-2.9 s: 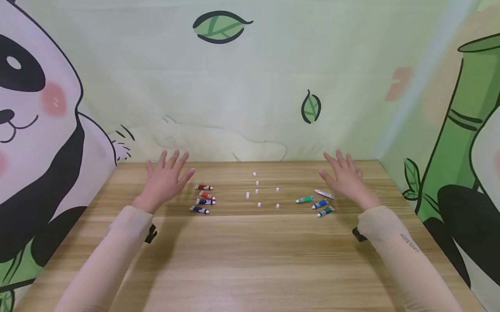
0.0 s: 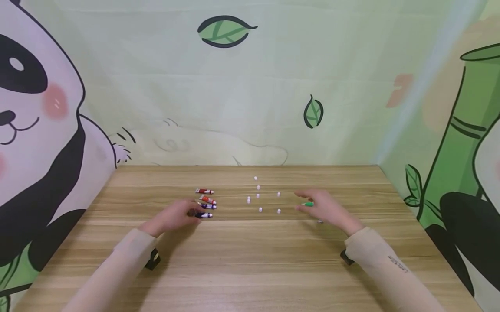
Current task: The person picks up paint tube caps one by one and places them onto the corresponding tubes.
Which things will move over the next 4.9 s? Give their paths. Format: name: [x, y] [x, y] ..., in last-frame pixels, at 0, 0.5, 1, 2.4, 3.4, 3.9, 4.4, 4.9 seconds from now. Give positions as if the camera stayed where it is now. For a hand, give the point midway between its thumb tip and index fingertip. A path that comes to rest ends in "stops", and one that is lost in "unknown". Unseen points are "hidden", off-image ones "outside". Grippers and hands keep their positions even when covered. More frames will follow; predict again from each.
dark blue paint tube: [202, 215] [205, 218] [205, 218] [200, 197] [195, 153] [202, 153] [218, 148] [240, 148]
small white cap: [279, 211] [279, 211] [279, 211] [280, 210] [291, 193] [305, 156] [302, 151] [291, 149]
left hand: [204, 212] [205, 215] [205, 215] [201, 196] [195, 157] [203, 157] [217, 152] [238, 152]
right hand: [289, 196] [281, 200] [273, 205] [274, 206] [284, 189] [298, 157] [294, 151] [285, 150]

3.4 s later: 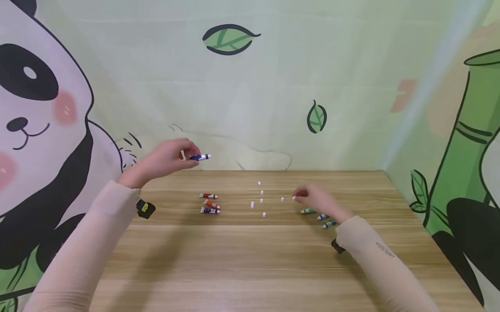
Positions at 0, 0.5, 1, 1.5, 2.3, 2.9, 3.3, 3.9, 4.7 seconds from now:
dark blue paint tube: [199, 158] [206, 157] [222, 153] [244, 152] [259, 162] [257, 165] [258, 165] [260, 167] [262, 170]
small white cap: [295, 198] [308, 161] [305, 155] [294, 153] [275, 161] [272, 164] [272, 165] [275, 166] [276, 170]
left hand: [200, 161] [207, 161] [221, 157] [241, 156] [254, 164] [253, 167] [255, 167] [256, 168] [258, 171]
right hand: [287, 194] [301, 161] [297, 156] [288, 155] [270, 161] [267, 165] [267, 166] [271, 165] [271, 173]

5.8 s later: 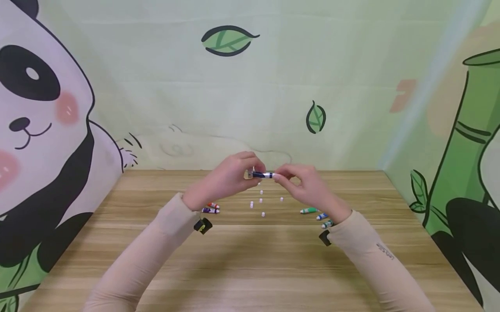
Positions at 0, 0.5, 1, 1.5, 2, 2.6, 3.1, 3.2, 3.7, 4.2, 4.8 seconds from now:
dark blue paint tube: [260, 175] [259, 175] [259, 199] [258, 214] [259, 222] stops
small white cap: [274, 175] [273, 175] [271, 199] [268, 214] [269, 222] [269, 222] stops
left hand: [258, 176] [256, 177] [257, 197] [250, 211] [251, 219] [252, 219] [253, 216] [253, 216] [247, 211] [220, 203] [215, 208]
right hand: [269, 178] [268, 177] [268, 198] [264, 211] [265, 218] [266, 217] [266, 215] [266, 216] [269, 215] [276, 212] [284, 206]

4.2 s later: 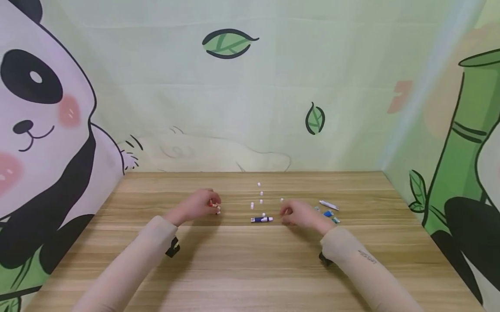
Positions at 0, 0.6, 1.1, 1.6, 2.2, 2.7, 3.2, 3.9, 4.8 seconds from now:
purple paint tube: [216, 211] [216, 211] [213, 212] [211, 213] [212, 212] [209, 214] [209, 215] [207, 219] [198, 191]
small white cap: [282, 200] [282, 200] [282, 200] [282, 200] [279, 200] hidden hidden hidden [316, 173]
left hand: [220, 204] [216, 209] [215, 211] [215, 212] [213, 213] [210, 214] [208, 215] [205, 218] [197, 191]
right hand: [276, 213] [284, 207] [285, 197] [280, 194] [273, 197] [277, 198] [284, 200] [291, 198] [308, 171]

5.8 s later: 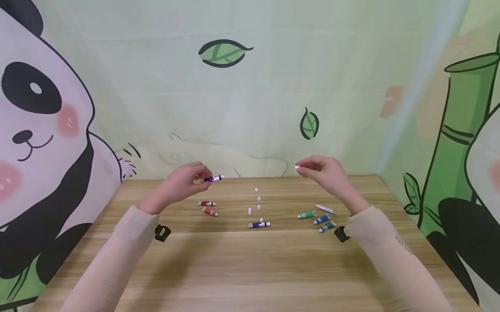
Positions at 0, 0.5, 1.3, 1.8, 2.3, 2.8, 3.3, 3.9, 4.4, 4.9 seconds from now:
purple paint tube: [212, 179] [228, 171] [249, 172] [251, 177] [252, 180] [253, 180] [254, 183] stops
small white cap: [297, 167] [286, 167] [270, 171] [266, 175] [267, 180] [269, 180] [269, 183] stops
left hand: [212, 181] [225, 174] [243, 175] [246, 179] [247, 182] stops
right hand: [290, 167] [280, 168] [266, 171] [262, 175] [263, 179] [264, 179] [264, 181] stops

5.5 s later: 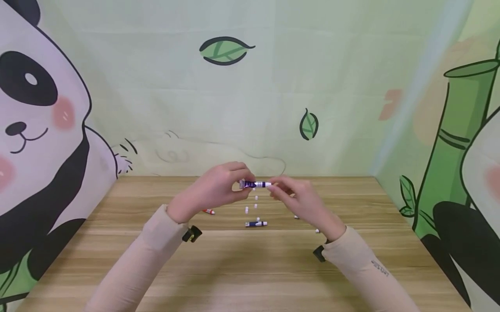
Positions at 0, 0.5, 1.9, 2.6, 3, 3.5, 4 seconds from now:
purple paint tube: [253, 184] [254, 185] [256, 187] [259, 190] [260, 194] [261, 197] [263, 207]
small white cap: [269, 185] [270, 185] [271, 186] [274, 189] [274, 193] [275, 196] [275, 206]
left hand: [249, 185] [250, 186] [252, 188] [254, 191] [251, 194] [251, 197] [253, 205]
right hand: [265, 186] [264, 188] [266, 187] [268, 189] [268, 193] [269, 196] [270, 205]

